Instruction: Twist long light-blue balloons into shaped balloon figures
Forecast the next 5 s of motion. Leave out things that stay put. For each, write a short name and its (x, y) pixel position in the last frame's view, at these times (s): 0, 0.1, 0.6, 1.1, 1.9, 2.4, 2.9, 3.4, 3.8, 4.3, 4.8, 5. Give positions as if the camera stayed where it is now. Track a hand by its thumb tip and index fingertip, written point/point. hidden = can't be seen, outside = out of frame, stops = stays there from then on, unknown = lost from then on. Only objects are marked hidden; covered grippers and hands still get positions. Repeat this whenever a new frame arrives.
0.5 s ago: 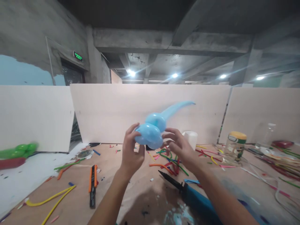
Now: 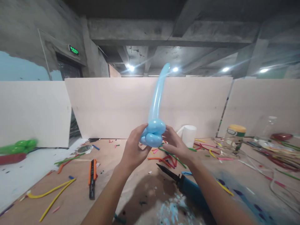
light-blue twisted balloon: (154, 126) (157, 129) (161, 129) (155, 128) (147, 135) (149, 131) (152, 132) (151, 135) (150, 135) (146, 131) (147, 136) (147, 137)
left hand: (150, 144)/(147, 125) (150, 145)/(150, 127) (156, 139)/(153, 131) (150, 135)/(150, 131) (150, 137)/(146, 127) (141, 131)/(143, 125) (148, 139)/(147, 127) (151, 143)/(149, 127) (153, 139)/(150, 133) (149, 135)/(138, 125) (149, 135)/(145, 128) (147, 134)/(145, 128)
right hand: (161, 144)/(160, 125) (160, 140)/(162, 124) (169, 134)/(167, 129) (166, 137)/(168, 123) (158, 153)/(147, 145) (163, 136)/(162, 130) (163, 136)/(162, 129) (159, 141)/(156, 135) (161, 141)/(157, 135) (155, 147)/(156, 137) (156, 147)/(155, 139) (158, 140)/(158, 139)

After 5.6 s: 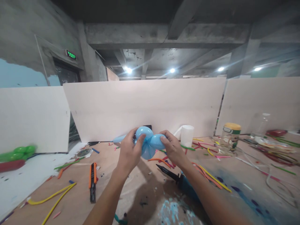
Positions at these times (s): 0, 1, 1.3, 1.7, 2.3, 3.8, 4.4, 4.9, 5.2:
light-blue twisted balloon: (147, 139) (150, 141) (150, 141) (152, 143) (149, 139) (152, 146) (154, 143) (154, 137) (150, 139)
left hand: (145, 133)/(143, 130) (149, 136)/(145, 130) (147, 134)/(144, 129) (149, 136)/(146, 131) (151, 138)/(142, 132) (152, 149)/(149, 135) (152, 141)/(148, 132) (150, 137)/(146, 130) (145, 134)/(142, 131)
right hand: (161, 136)/(159, 139) (156, 142)/(159, 137) (160, 136)/(160, 138) (159, 134)/(157, 139) (158, 133)/(159, 129) (156, 138)/(152, 141) (162, 134)/(156, 131) (161, 134)/(161, 127) (157, 139)/(161, 130)

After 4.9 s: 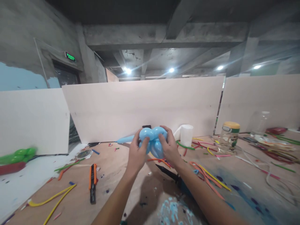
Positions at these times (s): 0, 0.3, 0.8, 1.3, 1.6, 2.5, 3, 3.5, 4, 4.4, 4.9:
light-blue twisted balloon: (152, 137) (148, 139) (146, 140) (148, 140) (149, 140) (149, 135) (150, 130) (154, 134) (153, 136) (150, 137) (149, 137)
left hand: (149, 137)/(145, 130) (143, 135)/(140, 132) (141, 133)/(138, 134) (146, 137)/(139, 134) (148, 142)/(140, 134) (151, 139)/(142, 131) (153, 147)/(145, 125) (153, 144)/(143, 135) (145, 135)/(143, 132) (143, 133)/(140, 130) (146, 136)/(140, 130)
right hand: (159, 134)/(160, 128) (155, 139)/(159, 130) (156, 143)/(160, 133) (156, 136)/(155, 134) (154, 137)/(152, 136) (157, 136)/(160, 132) (156, 146)/(157, 131) (158, 137)/(161, 129) (162, 137)/(158, 130) (160, 138)/(156, 132) (158, 136)/(158, 131)

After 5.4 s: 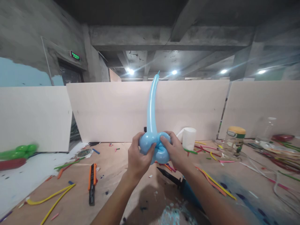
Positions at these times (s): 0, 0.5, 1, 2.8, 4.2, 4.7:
left hand: (153, 143)/(144, 133) (155, 150)/(155, 135) (150, 143)/(151, 135) (153, 148)/(151, 138) (154, 144)/(153, 132) (150, 141)/(152, 132)
right hand: (161, 135)/(161, 135) (158, 148)/(157, 131) (159, 147)/(157, 137) (164, 133)/(156, 141) (159, 140)/(169, 132) (159, 139)/(165, 133)

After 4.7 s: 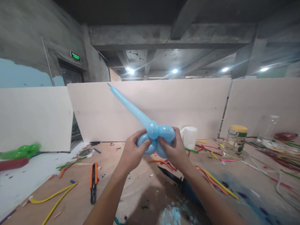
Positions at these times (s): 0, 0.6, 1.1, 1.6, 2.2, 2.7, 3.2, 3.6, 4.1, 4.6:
light-blue twisted balloon: (153, 133) (154, 134) (147, 132) (146, 132) (153, 131) (153, 132) (153, 131) (152, 132) (152, 131) (151, 133)
left hand: (151, 140)/(153, 131) (151, 142)/(153, 133) (143, 136)/(144, 135) (146, 136)/(144, 133) (151, 138)/(149, 132) (149, 136)/(152, 133) (147, 135)/(151, 131) (145, 134)/(151, 131) (149, 135)/(150, 132) (153, 141)/(150, 135)
right hand: (159, 138)/(166, 132) (160, 137)/(163, 132) (156, 138)/(157, 136) (157, 138)/(157, 134) (166, 132)/(163, 129) (166, 132)/(162, 129) (157, 145)/(164, 124) (159, 143)/(163, 125) (156, 146)/(161, 128) (152, 152)/(154, 130)

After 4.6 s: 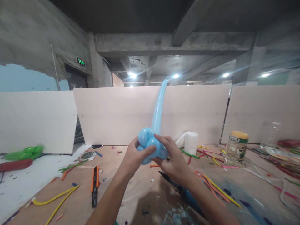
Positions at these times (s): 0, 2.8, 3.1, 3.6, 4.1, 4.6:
light-blue twisted balloon: (153, 137) (150, 141) (147, 139) (148, 139) (146, 140) (144, 140)
left hand: (155, 145)/(152, 139) (153, 150)/(152, 139) (148, 145)/(143, 129) (143, 141)/(140, 126) (145, 142)/(141, 128) (141, 138)/(142, 131)
right hand: (154, 156)/(155, 134) (146, 156)/(152, 136) (153, 149)/(153, 139) (160, 146)/(155, 144) (150, 151)/(151, 142) (156, 153)/(152, 145)

